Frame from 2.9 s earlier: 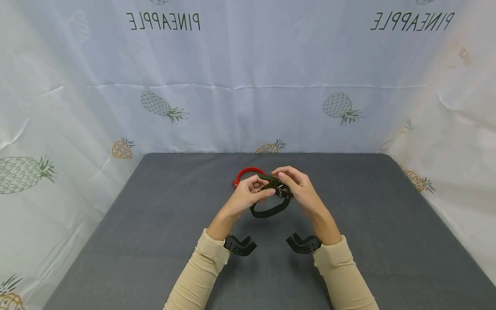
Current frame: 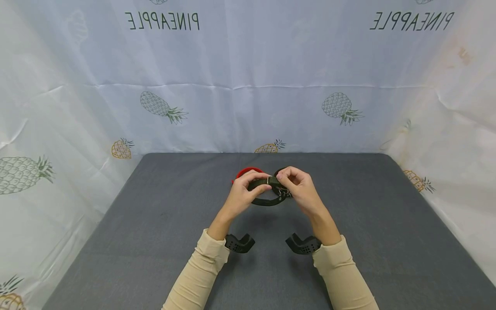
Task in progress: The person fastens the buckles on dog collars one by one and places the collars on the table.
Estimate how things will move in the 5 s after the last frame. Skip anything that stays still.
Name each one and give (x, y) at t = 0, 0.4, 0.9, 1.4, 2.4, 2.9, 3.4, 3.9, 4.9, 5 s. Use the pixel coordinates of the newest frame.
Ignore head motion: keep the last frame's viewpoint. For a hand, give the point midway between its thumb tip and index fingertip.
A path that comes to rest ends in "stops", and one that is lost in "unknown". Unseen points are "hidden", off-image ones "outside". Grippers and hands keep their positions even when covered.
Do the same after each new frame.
olive green dog collar: (269, 190) (269, 190) (270, 191) (269, 191) (270, 191) (268, 188) (268, 187) (270, 184) (301, 174) (304, 174)
left hand: (271, 185) (271, 186) (272, 186) (270, 182) (270, 183) (264, 176) (261, 175) (256, 173) (251, 172) (252, 172)
right hand: (280, 180) (279, 182) (278, 178) (280, 181) (280, 185) (284, 179) (284, 181) (286, 178) (318, 172) (320, 171)

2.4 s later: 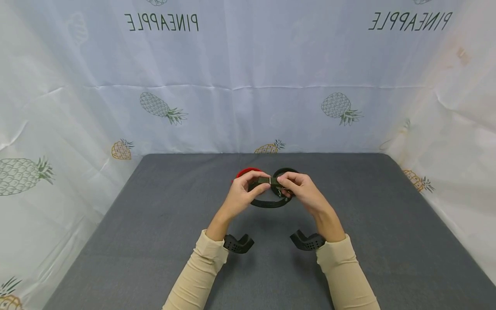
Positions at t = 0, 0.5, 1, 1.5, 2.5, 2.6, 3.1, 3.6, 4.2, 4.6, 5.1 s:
olive green dog collar: (270, 191) (268, 188) (268, 187) (270, 184) (301, 174) (303, 174) (314, 173) (318, 176) (323, 177) (326, 180) (327, 183)
left hand: (270, 184) (263, 177) (261, 175) (256, 173) (251, 172) stops
right hand: (280, 185) (283, 179) (283, 182) (285, 178) (317, 171) (319, 171) (329, 174) (332, 179) (338, 182) (335, 188) (334, 194)

